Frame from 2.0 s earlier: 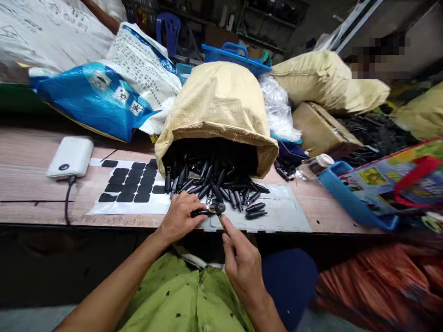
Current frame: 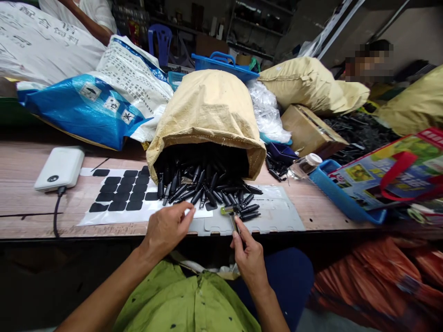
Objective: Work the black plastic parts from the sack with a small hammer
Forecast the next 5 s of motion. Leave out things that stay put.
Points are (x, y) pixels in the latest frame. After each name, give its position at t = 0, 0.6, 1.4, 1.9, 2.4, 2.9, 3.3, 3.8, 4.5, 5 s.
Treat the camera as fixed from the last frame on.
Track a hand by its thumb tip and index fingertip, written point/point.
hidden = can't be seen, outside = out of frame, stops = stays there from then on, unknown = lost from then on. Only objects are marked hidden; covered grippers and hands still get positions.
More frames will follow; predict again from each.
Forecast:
small hammer: (232, 213) (232, 213) (230, 213) (209, 216) (210, 218) (231, 212) stops
black plastic part: (185, 196) (180, 197) (199, 217) (194, 218) (194, 217) (197, 218) (204, 235) hidden hidden hidden
left hand: (193, 211)/(193, 213) (179, 202)/(176, 197) (200, 219)/(201, 214) (199, 220)/(201, 215) (197, 219)/(200, 215) (199, 221)/(199, 215) (200, 238)/(205, 230) (203, 262)/(207, 256) (221, 261)/(223, 260) (208, 202)/(210, 197)
right hand: (235, 233)/(235, 217) (235, 233)/(235, 217) (234, 235)/(234, 218) (217, 243)/(213, 220) (223, 242)/(218, 221) (235, 232)/(233, 216) stops

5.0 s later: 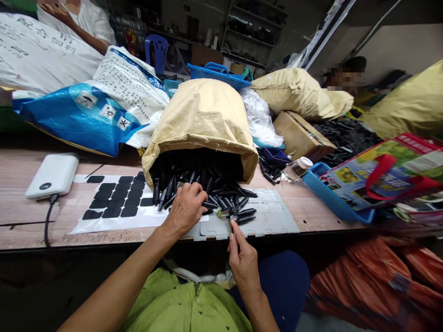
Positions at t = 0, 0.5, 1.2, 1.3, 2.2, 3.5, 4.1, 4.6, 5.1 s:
small hammer: (228, 216) (227, 216) (198, 224) (201, 223) (228, 215) (228, 215) (228, 216) (224, 218) (201, 220)
black plastic part: (206, 204) (194, 220) (190, 221) (190, 220) (196, 226) hidden hidden hidden hidden
black plastic part: hidden hidden hidden hidden (191, 200) (191, 200) (203, 221) (201, 217) (197, 217)
left hand: (204, 206)/(206, 201) (197, 224)/(196, 217) (193, 223)/(198, 219) (193, 223)/(198, 218) (198, 225)/(198, 222) (191, 203)/(190, 202) (200, 223)/(201, 219) (196, 222)/(198, 216) (195, 221)/(199, 218)
right hand: (233, 237)/(231, 220) (233, 236)/(231, 221) (211, 247)/(205, 226) (213, 246)/(207, 226) (232, 236)/(231, 219) (233, 237)/(232, 220) (233, 236)/(231, 221) (227, 242)/(227, 223) (213, 241)/(208, 222)

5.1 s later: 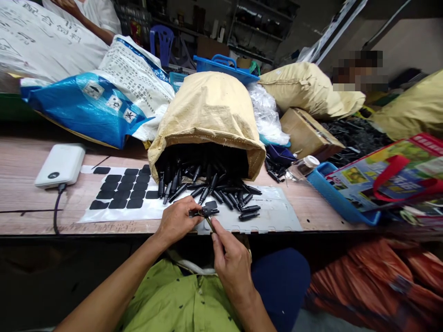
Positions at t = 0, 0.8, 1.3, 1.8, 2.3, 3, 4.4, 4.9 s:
small hammer: (206, 215) (230, 212) stops
black plastic part: (202, 212) (205, 214) (218, 262) hidden hidden hidden hidden hidden
black plastic part: (197, 192) (197, 192) (197, 192) (197, 192) (197, 194) (206, 215) (203, 217) (207, 260)
left hand: (200, 216)/(204, 213) (204, 216)/(203, 213) (211, 263)/(214, 259) (213, 270)/(214, 270) (193, 199)/(190, 197) (207, 217)/(205, 212) (205, 220)/(203, 217) (206, 262)/(206, 257)
right hand: (219, 236)/(214, 217) (236, 234)/(234, 217) stops

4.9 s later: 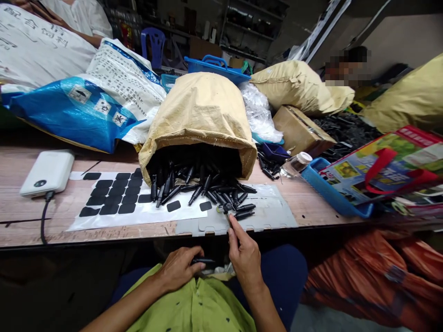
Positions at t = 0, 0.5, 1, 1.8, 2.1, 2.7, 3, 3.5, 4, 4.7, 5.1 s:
bunch of black plastic parts: (245, 211) (245, 211) (250, 206) (257, 198) (193, 194) (188, 194) (185, 195) stops
left hand: (202, 263)/(203, 259) (234, 277)/(234, 282) (252, 221)/(254, 211) (250, 211)/(262, 207) (186, 206)/(202, 201) (189, 208)/(197, 197) (245, 208)/(246, 202) (257, 193)/(254, 194) (248, 198)/(249, 198) (208, 218)/(208, 211) (199, 220)/(199, 211)
right hand: (233, 231)/(230, 215) (233, 234)/(229, 216) (236, 237)/(229, 234) (235, 235)/(227, 231) (232, 232)/(229, 216) stops

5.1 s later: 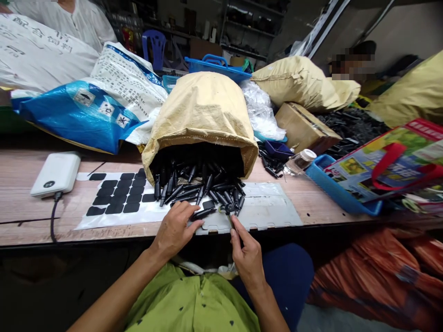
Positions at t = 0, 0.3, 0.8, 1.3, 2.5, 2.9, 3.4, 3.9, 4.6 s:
small hammer: (230, 211) (229, 212) (218, 213) (220, 216) (233, 215) (232, 215) (232, 214) (231, 215) (207, 216)
black plastic part: hidden hidden hidden hidden (184, 200) (185, 201) (191, 215) (208, 216) (202, 214)
left hand: (202, 218)/(202, 210) (203, 217)/(201, 212) (204, 219)/(205, 212) (204, 218)/(206, 213) (206, 254)/(211, 249) (181, 206)/(180, 203) (187, 217)/(189, 211) (205, 218)/(204, 213) (203, 216)/(205, 212)
right hand: (234, 232)/(232, 216) (233, 233)/(232, 216) (225, 238)/(223, 217) (226, 241)/(221, 220) (238, 236)/(237, 219) (237, 236)/(236, 219) (236, 236)/(236, 219) (236, 237)/(235, 220) (220, 239)/(214, 219)

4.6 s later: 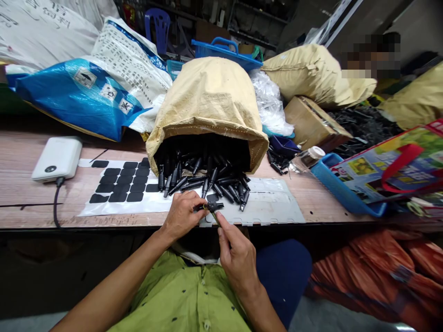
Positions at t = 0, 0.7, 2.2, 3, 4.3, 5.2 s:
small hammer: (213, 209) (237, 208) (237, 208) (223, 208) (237, 207) (236, 215)
black plastic part: hidden hidden (206, 201) (206, 206) (200, 247) hidden
left hand: (208, 208)/(210, 205) (208, 209)/(208, 205) (198, 203)/(196, 198) (209, 208)/(211, 204) (201, 254)/(206, 248) (255, 197)/(249, 190)
right hand: (224, 232)/(220, 212) (241, 230)/(239, 212) (241, 229)/(240, 212) (229, 232)/(226, 211) (242, 227)/(240, 210) (242, 231)/(237, 213)

